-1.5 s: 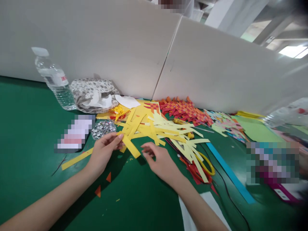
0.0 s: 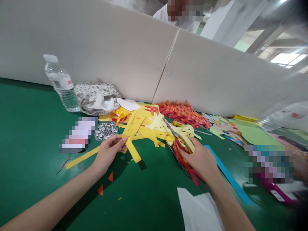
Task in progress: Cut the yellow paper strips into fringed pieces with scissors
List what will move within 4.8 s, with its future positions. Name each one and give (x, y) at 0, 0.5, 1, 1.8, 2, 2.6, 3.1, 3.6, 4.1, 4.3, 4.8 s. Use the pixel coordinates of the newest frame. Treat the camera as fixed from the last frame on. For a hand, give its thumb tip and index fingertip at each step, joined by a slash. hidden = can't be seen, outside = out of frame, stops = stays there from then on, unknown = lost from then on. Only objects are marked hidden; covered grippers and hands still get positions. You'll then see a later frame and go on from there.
scissors with red and yellow handles: (179, 140) (170, 150) (151, 147) (133, 150) (134, 149) (147, 141) (143, 157) (153, 148) stops
yellow paper strip: (133, 150) (133, 152) (140, 156) (139, 166) (140, 166) (142, 166) (136, 160) (139, 155) stops
pale green paper strips: (185, 138) (171, 137) (167, 144) (184, 160) (182, 148) stops
left hand: (128, 138)/(126, 139) (129, 139)/(128, 141) (135, 148)/(134, 149) (137, 152)/(137, 156) (137, 152)/(137, 156) (136, 150)/(135, 152) (136, 148)/(133, 146) (135, 145)/(133, 147) stops
right hand: (177, 146)/(184, 141) (166, 143)/(164, 146) (153, 155)/(155, 142) (174, 144)/(181, 145) (166, 144)/(168, 134) (151, 152)/(152, 149) (135, 169)/(146, 161) (138, 163)/(149, 154) stops

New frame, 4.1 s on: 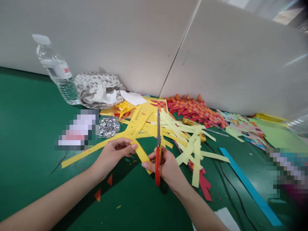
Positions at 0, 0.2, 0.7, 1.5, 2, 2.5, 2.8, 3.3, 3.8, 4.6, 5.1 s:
scissors with red and yellow handles: (158, 150) (158, 149) (158, 149) (163, 145) (163, 143) (164, 142) (168, 141) (169, 141) (168, 142) stops
yellow paper strip: (142, 155) (142, 154) (142, 155) (142, 150) (142, 150) stops
left hand: (138, 146)/(135, 146) (138, 145)/(134, 145) (137, 145)/(134, 146) (134, 140)/(130, 141) (133, 139)/(129, 141) (133, 139)/(129, 141) (133, 139)/(130, 141) (126, 134)/(127, 139) (140, 149)/(137, 153) stops
right hand: (141, 168)/(153, 154) (141, 167)/(153, 155) (142, 166)/(153, 155) (147, 158)/(156, 149) (149, 157)/(158, 148) (149, 157)/(159, 148) (153, 153)/(161, 146) (153, 152)/(161, 146) stops

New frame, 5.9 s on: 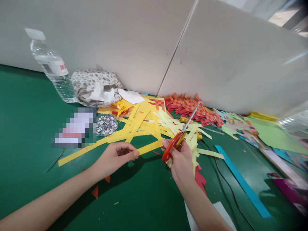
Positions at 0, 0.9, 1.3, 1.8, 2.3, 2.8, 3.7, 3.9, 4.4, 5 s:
scissors with red and yellow handles: (179, 137) (171, 142) (168, 141) (168, 141) (168, 141) (169, 143) (180, 138) (187, 142) (179, 141) (162, 146)
yellow paper strip: (150, 147) (154, 146) (152, 147) (152, 148) (151, 148) (147, 142) (154, 152) (151, 150) (142, 143) (139, 156)
left hand: (140, 153)/(137, 158) (143, 157)/(142, 156) (144, 160)/(143, 163) (145, 159)/(144, 163) (145, 161)/(144, 165) (145, 158)/(143, 161) (143, 165)/(143, 170) (132, 156)/(136, 156) (124, 143)/(127, 142) (128, 146)/(131, 141)
right hand: (164, 141)/(171, 139) (151, 152)/(163, 146) (150, 152)/(162, 146) (150, 152)/(162, 146) (150, 153)/(161, 146) (150, 152)/(160, 147) (162, 143)/(172, 142) (164, 143)/(172, 145) (153, 148)/(167, 145) (153, 149)/(160, 149)

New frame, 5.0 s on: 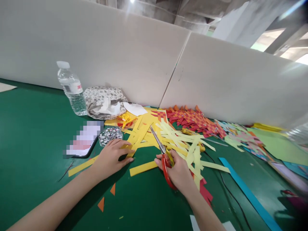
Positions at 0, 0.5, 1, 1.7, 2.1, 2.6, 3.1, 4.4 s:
scissors with red and yellow handles: (165, 158) (176, 155) (181, 158) (189, 164) (184, 165) (175, 167) (182, 165) (184, 167)
yellow paper strip: (139, 139) (156, 145) (158, 163) (158, 174) (154, 173) (152, 166) (154, 164) (155, 162)
left hand: (132, 157)/(135, 153) (142, 157)/(145, 159) (152, 184)/(151, 171) (157, 195)/(150, 196) (156, 191)/(143, 188) (148, 183)/(138, 181) (147, 172)/(145, 164) (149, 170)/(144, 168)
right hand: (156, 161)/(164, 161) (160, 157)/(165, 148) unknown

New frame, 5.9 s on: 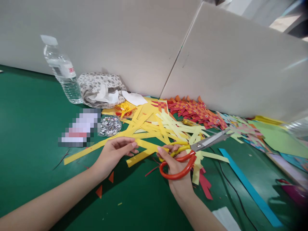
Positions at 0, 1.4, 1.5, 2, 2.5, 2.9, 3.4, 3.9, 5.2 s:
scissors with red and yellow handles: (189, 152) (192, 151) (191, 151) (193, 153) (192, 154) (191, 153) (196, 152) (196, 152) (199, 152)
left hand: (138, 144)/(136, 142) (137, 142)/(136, 146) (137, 143)/(137, 145) (136, 141)/(138, 142) (139, 145)/(136, 142) (139, 144)/(136, 143) (141, 148)/(139, 149) (142, 151)/(140, 150) (142, 152)/(139, 153)
right hand: (160, 147)/(174, 151) (164, 146)/(176, 148) (164, 146)/(176, 148) (164, 145)/(178, 150) (162, 146)/(175, 150) (163, 146)/(175, 150) (169, 142)/(180, 149) (170, 142)/(182, 148) (171, 141)/(181, 148)

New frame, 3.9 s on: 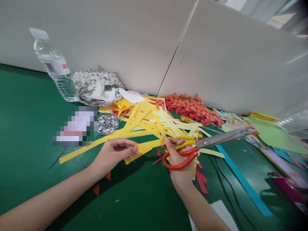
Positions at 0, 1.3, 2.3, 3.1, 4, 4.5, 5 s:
scissors with red and yellow handles: (193, 148) (195, 148) (178, 153) (178, 151) (176, 151) (161, 151) (147, 155)
yellow paper strip: (150, 145) (151, 142) (152, 147) (153, 145) (147, 150) (130, 129) (114, 126)
left hand: (139, 148)/(138, 147) (139, 149)/(136, 150) (142, 158)/(147, 152) (143, 158)/(148, 151) (147, 164)/(142, 166) (136, 143)/(133, 144) (130, 136)/(125, 139)
right hand: (167, 138)/(179, 144) (168, 138)/(178, 144) (148, 150)/(163, 150) (149, 148)/(165, 150) (146, 151)/(162, 151) (147, 151)/(157, 150) (141, 162)/(151, 154)

